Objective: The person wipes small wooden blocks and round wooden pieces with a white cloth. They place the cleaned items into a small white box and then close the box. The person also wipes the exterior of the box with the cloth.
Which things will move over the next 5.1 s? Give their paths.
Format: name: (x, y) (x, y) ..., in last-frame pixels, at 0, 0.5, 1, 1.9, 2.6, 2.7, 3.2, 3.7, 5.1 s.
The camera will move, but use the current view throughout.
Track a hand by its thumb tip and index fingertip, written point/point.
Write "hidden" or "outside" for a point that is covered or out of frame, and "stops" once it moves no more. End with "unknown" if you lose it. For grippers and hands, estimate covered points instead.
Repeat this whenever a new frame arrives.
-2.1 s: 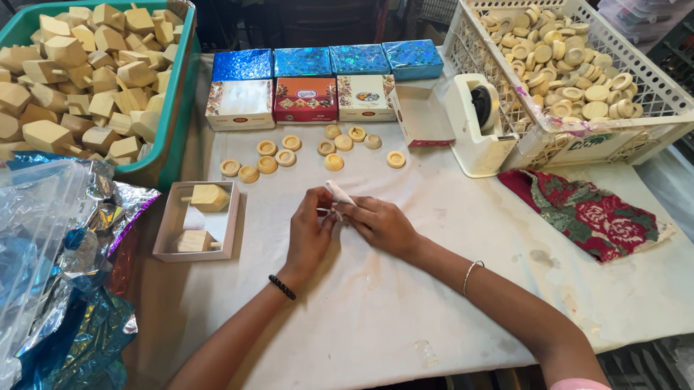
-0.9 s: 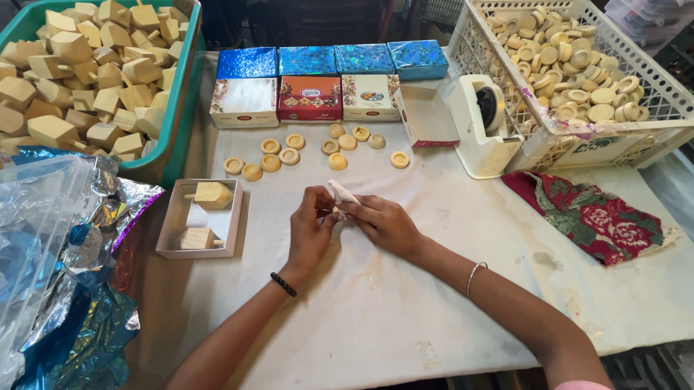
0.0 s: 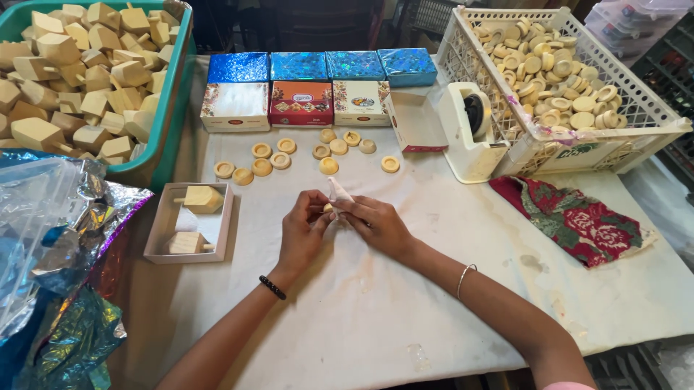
white cloth: (339, 195) (346, 194) (335, 207) (332, 215) (343, 210) (348, 192) (340, 219) (338, 213) (351, 202)
round wooden piece: (329, 208) (332, 206) (340, 220) hidden (340, 223) (339, 223) (341, 223) (342, 224) (335, 218)
left hand: (333, 214)/(325, 200) (335, 213)/(328, 203) (351, 231)/(330, 203) (345, 230)/(327, 193) (351, 239)/(335, 188) (348, 235)/(331, 188) (346, 236)/(330, 186) (347, 235)/(333, 187) (339, 228)/(333, 186)
right hand: (343, 218)/(334, 200) (360, 208)/(344, 187) (347, 213)/(342, 203) (343, 221)/(337, 217) (351, 209)/(346, 206) (361, 194)/(356, 191) (340, 223)/(332, 213) (349, 210)/(343, 201) (355, 202)/(351, 189)

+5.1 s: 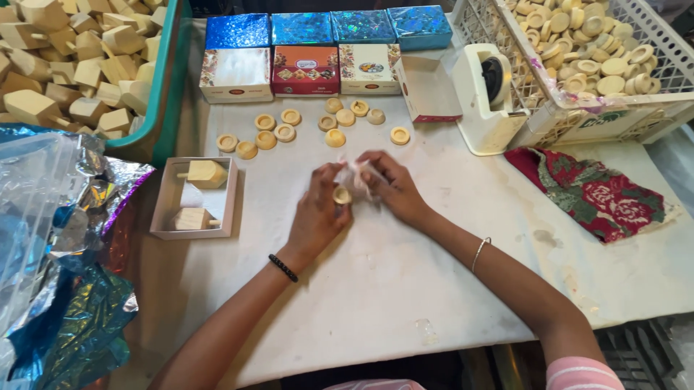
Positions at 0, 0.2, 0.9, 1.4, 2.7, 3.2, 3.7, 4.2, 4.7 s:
white cloth: (359, 179) (360, 175) (352, 174) (344, 173) (354, 169) (352, 169) (351, 170) (353, 186) (347, 188)
round wooden piece: (343, 195) (349, 196) (348, 191) (341, 186) (349, 185) (348, 186) (350, 183) (341, 184) (367, 217)
left hand: (346, 206)/(342, 161) (351, 207)/(343, 166) (355, 200)/(342, 174) (344, 195)/(333, 164) (348, 194)/(342, 177) (348, 195)/(342, 182) (346, 194)/(341, 184) (332, 183)/(335, 169) (270, 190)/(262, 177)
right hand: (364, 178)/(359, 164) (364, 173)/(360, 158) (356, 189)/(352, 172) (352, 194)/(349, 175) (360, 185)/(365, 170) (359, 186)/(354, 170) (360, 185)/(359, 169) (357, 186)/(355, 173) (352, 187)/(350, 175)

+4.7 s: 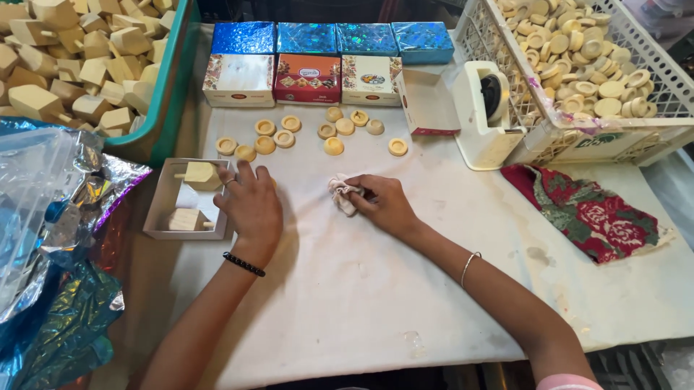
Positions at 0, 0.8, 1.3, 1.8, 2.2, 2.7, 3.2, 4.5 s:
white cloth: (343, 194) (366, 167) (364, 167) (363, 168) (361, 168) (361, 169) (376, 162) (369, 161)
small white box: (189, 199) (342, 221) (344, 221) (353, 227) stops
round wooden piece: (354, 224) (393, 279) (390, 273) hidden hidden hidden (340, 211) (340, 211)
left hand: (265, 192)/(258, 179) (373, 274)/(398, 260) (387, 272)/(393, 262) (347, 208)/(347, 197) (344, 210)/(350, 202) (352, 204)/(349, 197) (355, 177)/(353, 145) (332, 136)/(333, 128)
right hand: (348, 193)/(346, 181) (372, 163)/(367, 166) (374, 162)/(368, 162) (373, 162)/(366, 162) (371, 163)/(365, 164) (371, 164)/(364, 164) (386, 155)/(380, 153) (380, 157)/(374, 155)

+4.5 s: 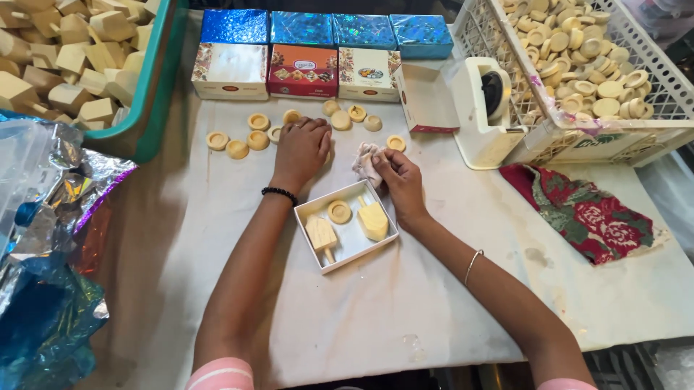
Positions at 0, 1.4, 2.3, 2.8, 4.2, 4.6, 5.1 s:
white cloth: (367, 163) (358, 166) (353, 165) (351, 165) (354, 171) (356, 169) (359, 176)
round wooden piece: hidden (315, 162) (340, 170) (346, 181) (351, 181) (350, 181) (340, 163)
left hand: (327, 135)/(328, 128) (313, 166)/(314, 146) (340, 175)/(337, 162) (349, 188)/(343, 176) (347, 191)/(344, 180) (350, 190)/(347, 173) (334, 173)/(337, 154)
right hand: (377, 158)/(371, 156) (366, 166)/(364, 158) (362, 178)/(358, 164) (360, 179)/(359, 163) (361, 180)/(356, 162) (363, 178)/(361, 158) (364, 176)/(363, 167)

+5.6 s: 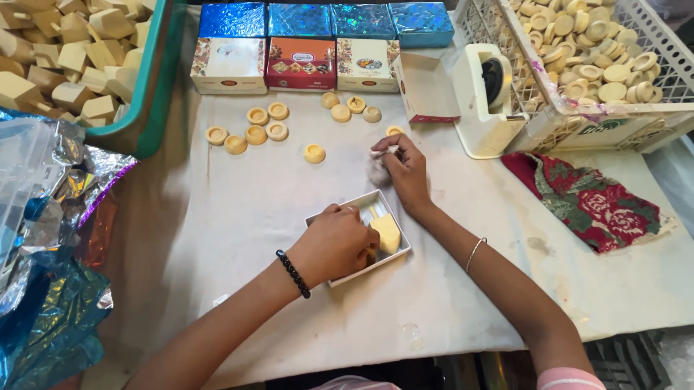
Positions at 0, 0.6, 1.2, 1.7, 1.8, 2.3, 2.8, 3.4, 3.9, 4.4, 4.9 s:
white cloth: (378, 165) (439, 118) (471, 104) (436, 125) (426, 122) (385, 134) (347, 144) (351, 149) (359, 149) stops
small white box: (360, 237) (360, 235) (359, 220) stops
patterned box lid: (427, 89) (412, 65) (452, 67) (423, 99) (426, 95) (433, 100) stops
round wooden piece: (345, 189) (356, 241) stops
round wooden piece: (276, 130) (276, 130) (276, 130) (276, 130) (276, 130) (320, 140) (342, 149) (344, 153) (349, 154) (342, 148) (343, 149)
left hand: (360, 254)/(369, 251) (342, 289)/(343, 202) (333, 219)/(334, 166) (268, 128)/(266, 113) (265, 132)/(262, 113) (321, 149)/(317, 131) (338, 162)/(335, 132) (344, 163)/(339, 135) (345, 167)/(344, 135) stops
right hand: (385, 155)/(380, 149) (428, 103)/(428, 103) (457, 90)/(457, 92) (437, 112)/(433, 100) (435, 118)/(428, 94) (381, 135)/(379, 125) (350, 155)/(346, 136) (352, 152)/(351, 137) (355, 152)/(353, 137) (356, 147)/(356, 137) (361, 144)/(356, 136)

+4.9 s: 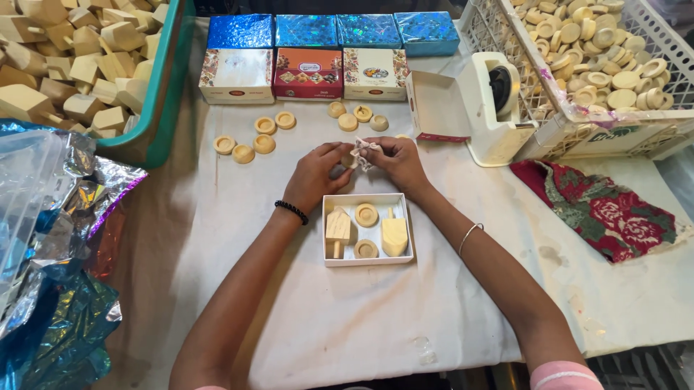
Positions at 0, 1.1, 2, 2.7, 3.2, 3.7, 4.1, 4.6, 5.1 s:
white cloth: (363, 154) (365, 158) (354, 163) (357, 165) (356, 163) (357, 163) (413, 141) (424, 134) (416, 173)
patterned box lid: (438, 107) (438, 107) (438, 107) (438, 107) (438, 107) (438, 107) (438, 107) (386, 104) (354, 187)
round wooden piece: (348, 158) (351, 161) (326, 136) (371, 235) (370, 235) (368, 235) stops
left hand: (350, 171)/(351, 145) (351, 175)/(353, 147) (337, 145)/(320, 118) (360, 237)/(372, 227) (360, 231)/(372, 217) (361, 235)/(372, 218) (370, 239)/(366, 219) (354, 213)/(334, 126) (344, 224)/(306, 149)
right hand: (365, 153)/(361, 144) (363, 152)/(356, 150) (355, 158)/(351, 157) (356, 161)/(354, 158) (354, 161)/(352, 156) (355, 159)/(354, 153) (409, 138)/(410, 130) (424, 133)/(421, 125) (425, 158)/(410, 161)

